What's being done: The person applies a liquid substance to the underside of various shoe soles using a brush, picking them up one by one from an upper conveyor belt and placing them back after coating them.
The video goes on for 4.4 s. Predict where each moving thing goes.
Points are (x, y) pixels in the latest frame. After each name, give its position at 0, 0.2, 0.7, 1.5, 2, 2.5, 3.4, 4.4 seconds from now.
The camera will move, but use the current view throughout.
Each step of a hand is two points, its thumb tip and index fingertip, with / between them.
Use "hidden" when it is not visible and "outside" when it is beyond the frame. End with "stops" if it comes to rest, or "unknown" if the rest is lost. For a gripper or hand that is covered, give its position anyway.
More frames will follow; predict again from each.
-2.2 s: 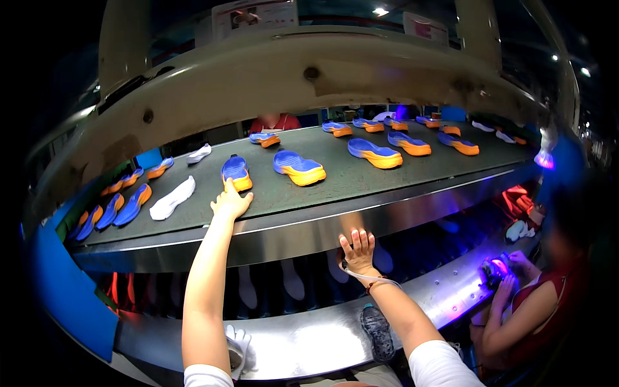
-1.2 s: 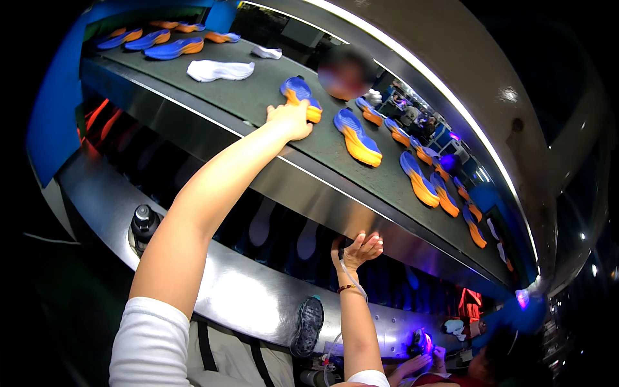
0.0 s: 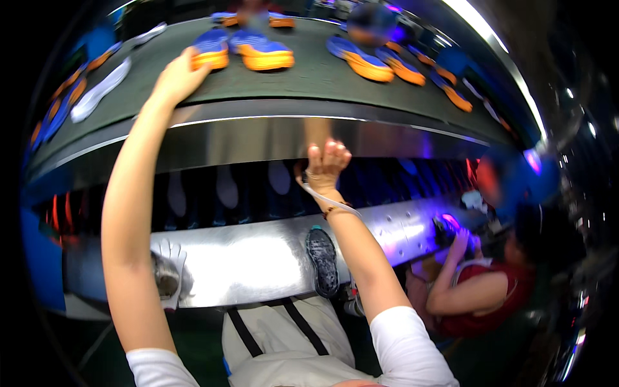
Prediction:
blue and orange shoe sole: (210, 49) (203, 50) (196, 61) (246, 279) (267, 294) (242, 284) (231, 281) (238, 258)
black-handled brush with feed tube: hidden hidden hidden (327, 257) (296, 260) (295, 324) (298, 322) (297, 311)
left hand: (207, 64)/(194, 54) (199, 63)/(187, 55) (189, 75)/(183, 67) (231, 281)/(256, 273) (222, 276)/(278, 272) (202, 270)/(249, 264) (179, 278)/(248, 260) (189, 278)/(241, 251)
right hand: (302, 155)/(310, 146) (300, 154)/(300, 147) (298, 158)/(298, 141) (319, 259)/(314, 248) (294, 259)/(287, 250) (287, 326)/(278, 318) (295, 330)/(286, 321) (304, 317)/(293, 306)

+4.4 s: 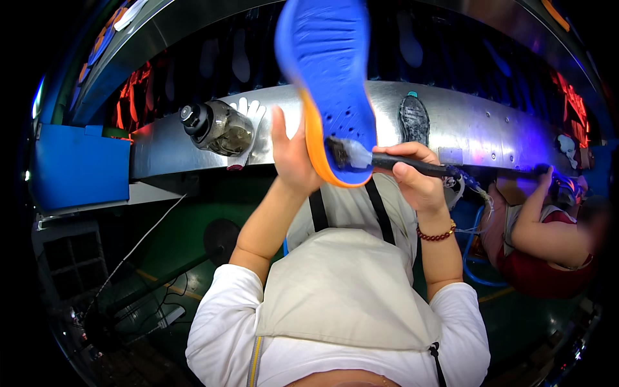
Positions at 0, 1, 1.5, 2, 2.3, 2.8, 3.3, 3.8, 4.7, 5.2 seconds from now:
blue and orange shoe sole: (331, 87) (363, 161) (341, 150) (341, 140) (325, 136) (312, 118) (343, 96) (350, 90) (375, 153) (360, 162)
black-handled brush with feed tube: (389, 161) (425, 191) (413, 187) (385, 155) (389, 183) (386, 204) (386, 170) (391, 181) (412, 198) (415, 191)
left hand: (267, 103)/(335, 84) (332, 135)/(350, 151) (287, 120)/(322, 129) (298, 102)/(357, 104) (276, 97)/(341, 93) (249, 88)/(323, 70) (290, 110)/(338, 86) (299, 99)/(340, 86) (347, 127)/(367, 138) (339, 137)/(350, 147)
right hand: (396, 169)/(386, 153) (409, 205)/(399, 195) (404, 197)/(396, 183) (374, 162)/(371, 152) (377, 192)/(370, 182) (379, 208)/(371, 197) (388, 175)/(379, 158) (388, 188)/(381, 171) (395, 212)/(383, 203) (407, 195)/(397, 186)

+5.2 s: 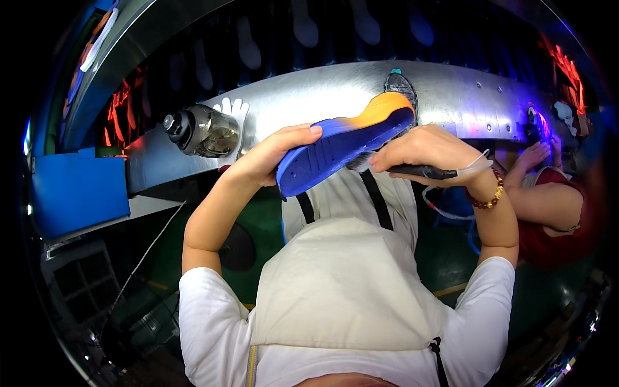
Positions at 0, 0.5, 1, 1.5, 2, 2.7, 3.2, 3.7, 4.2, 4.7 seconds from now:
blue and orange shoe sole: (344, 145) (330, 111) outside (103, 22) stops
blue and orange shoe sole: hidden hidden hidden hidden outside (328, 125) (351, 140) (318, 127) (341, 134) (323, 122)
black-handled brush with feed tube: (403, 168) (414, 85) (404, 126) (407, 139) (406, 140) (422, 138) (396, 106) (374, 179) (372, 162) (377, 163)
left hand: (317, 123)/(332, 131) (295, 105)/(330, 103) (108, 43)/outside unknown
right hand: (396, 174)/(384, 166) (404, 92)/(396, 80) (409, 123)/(396, 116) (413, 137)/(402, 127) (409, 137)/(398, 129) (424, 150)/(420, 127) (390, 107)/(385, 95) (361, 179)/(356, 169) (366, 161)/(355, 142) (371, 168)/(361, 153)

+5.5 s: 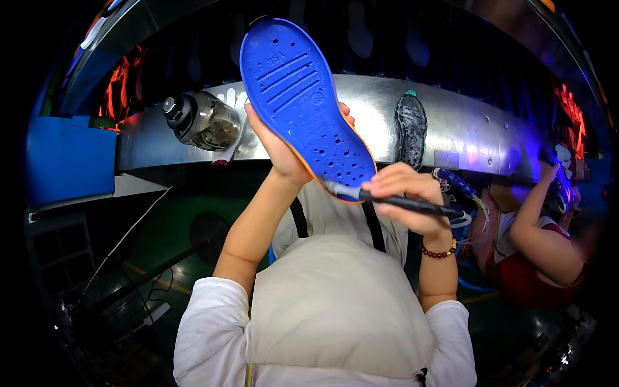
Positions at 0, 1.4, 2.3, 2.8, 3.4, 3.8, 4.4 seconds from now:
blue and orange shoe sole: (308, 110) (362, 175) (339, 155) (329, 146) (302, 120) (335, 102) (349, 100)
black-handled brush with feed tube: (389, 199) (411, 220) (390, 166) (389, 166) (387, 193) (369, 210) (386, 192)
left hand: (244, 105)/(329, 89) (339, 152)/(354, 164) (294, 107)/(359, 114) (277, 107)/(345, 106) (239, 88)/(315, 72) (285, 113)/(326, 89) (294, 98)/(344, 88)
right hand: (383, 207)/(377, 191) (401, 228)/(389, 219) (382, 170)/(378, 156) (373, 182)/(368, 167) (386, 209)/(379, 194) (367, 210)/(361, 194) (375, 209)/(368, 194)

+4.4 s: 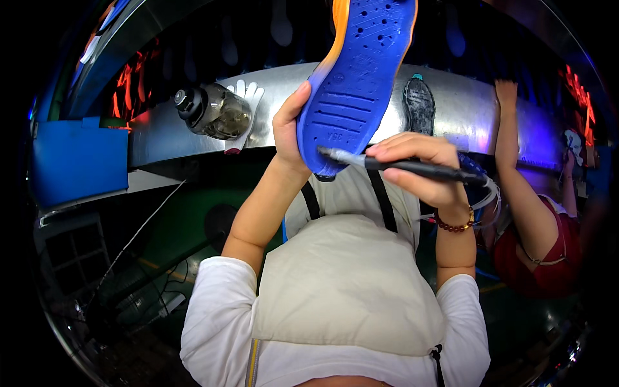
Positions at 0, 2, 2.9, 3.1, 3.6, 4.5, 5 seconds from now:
blue and orange shoe sole: (355, 82) (245, 28) outside stops
blue and orange shoe sole: hidden hidden hidden outside (253, 6) (352, 125) (364, 138)
black-handled brush with feed tube: (395, 165) (422, 142) (405, 140) (410, 139) (427, 146) (374, 132) (395, 123)
left hand: (303, 83)/(350, 72) (168, 46)/(242, 10) unknown
right hand: (385, 182)/(378, 167) (432, 143)/(419, 134) (413, 137)/(404, 132) (418, 136)/(407, 129) (421, 150)/(421, 133) (362, 131)/(361, 116) (385, 130)/(381, 116)

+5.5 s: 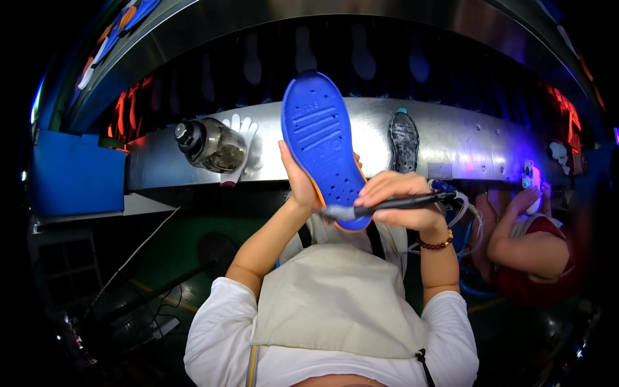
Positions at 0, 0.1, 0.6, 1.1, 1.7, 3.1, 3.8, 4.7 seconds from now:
blue and orange shoe sole: (325, 150) (322, 145) (308, 133) (319, 119) (383, 163) (333, 165) (322, 151) (314, 136)
black-handled brush with feed tube: (381, 205) (381, 187) (385, 218) (387, 189) (388, 219) (408, 222) (371, 229) (390, 203)
left hand: (275, 141)/(346, 140) (269, 140)/(343, 135) (248, 129)/(329, 116) (266, 114)/(337, 101) (343, 159)/(368, 155) (266, 131)/(306, 139) (278, 122)/(336, 117) (253, 101)/(327, 88)
right hand: (374, 209)/(368, 196) (373, 204)/(367, 190) (381, 226)/(375, 212) (389, 197)/(382, 181) (382, 229)/(373, 214) (404, 231)/(397, 218) (360, 225)/(357, 219) (391, 218)/(384, 203)

